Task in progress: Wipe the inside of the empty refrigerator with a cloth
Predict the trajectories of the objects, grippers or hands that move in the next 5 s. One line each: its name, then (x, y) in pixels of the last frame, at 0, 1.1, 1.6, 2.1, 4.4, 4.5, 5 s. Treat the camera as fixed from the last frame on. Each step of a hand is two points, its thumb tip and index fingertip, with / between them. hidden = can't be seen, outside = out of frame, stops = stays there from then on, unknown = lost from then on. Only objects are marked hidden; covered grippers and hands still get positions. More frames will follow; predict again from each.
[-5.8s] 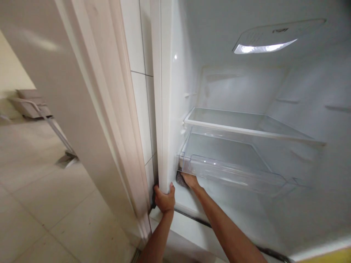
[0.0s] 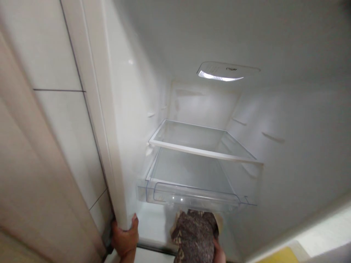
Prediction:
beige and brown patterned cloth: (195, 235) hidden outside hidden hidden outside (112, 205)
left hand: (133, 213)/(123, 218) outside/(131, 256) unknown

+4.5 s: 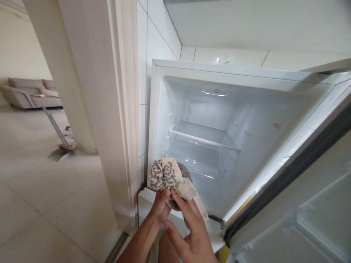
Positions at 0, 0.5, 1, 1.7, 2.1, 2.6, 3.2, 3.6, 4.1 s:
beige and brown patterned cloth: (173, 181) (156, 143) (176, 145) (181, 140) (183, 139) (188, 139) (210, 153) (210, 164) (186, 150)
left hand: (168, 189)/(175, 181) (165, 140)/(156, 136) (180, 153)/(172, 139) unknown
right hand: (169, 220)/(172, 192) (191, 198)/(192, 184) (191, 182)/(188, 182) (192, 170)/(189, 173) (192, 169)/(188, 173) (192, 167)/(187, 172) (196, 168)/(190, 174) stops

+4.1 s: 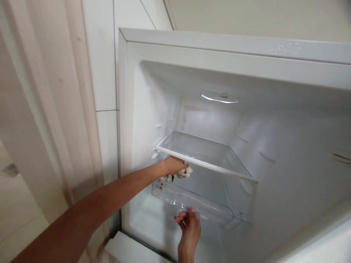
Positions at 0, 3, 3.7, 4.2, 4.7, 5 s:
beige and brown patterned cloth: (180, 172) (229, 199) (237, 200) (263, 215) (171, 221) (157, 218)
left hand: (177, 168)/(185, 168) (239, 195)/(235, 192) (247, 206)/(240, 195) (250, 221)/(255, 200) (165, 214)/(168, 198) (142, 198)/(144, 188)

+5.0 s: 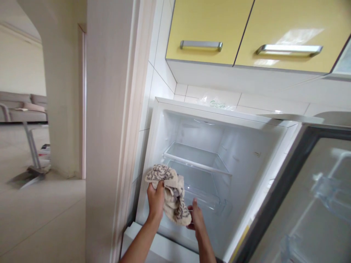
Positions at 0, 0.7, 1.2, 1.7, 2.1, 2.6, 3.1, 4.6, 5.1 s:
beige and brown patterned cloth: (171, 191) (172, 195) (177, 207) (180, 206) (194, 179) (166, 170) (170, 162) (206, 160) (192, 156)
left hand: (162, 179)/(161, 176) (166, 196)/(164, 188) (173, 217)/(175, 202) (180, 225)/(181, 212) (153, 187)/(151, 180) (153, 170)/(148, 163) (153, 173)/(147, 167) stops
right hand: (195, 195)/(188, 209) (169, 222)/(186, 196) (182, 218)/(204, 197) (179, 208)/(198, 192) (198, 175)/(197, 176) (168, 164)/(170, 161) (169, 155)/(170, 149) (208, 154)/(209, 154) unknown

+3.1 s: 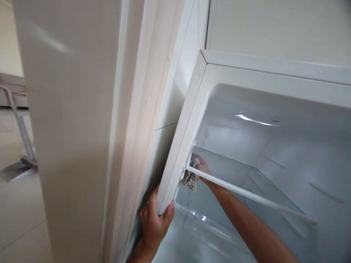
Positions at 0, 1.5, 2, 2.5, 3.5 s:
beige and brown patterned cloth: (191, 176) (236, 173) (216, 165) (197, 157) hidden
right hand: (190, 165)/(190, 155) (240, 165)/(240, 165) unknown

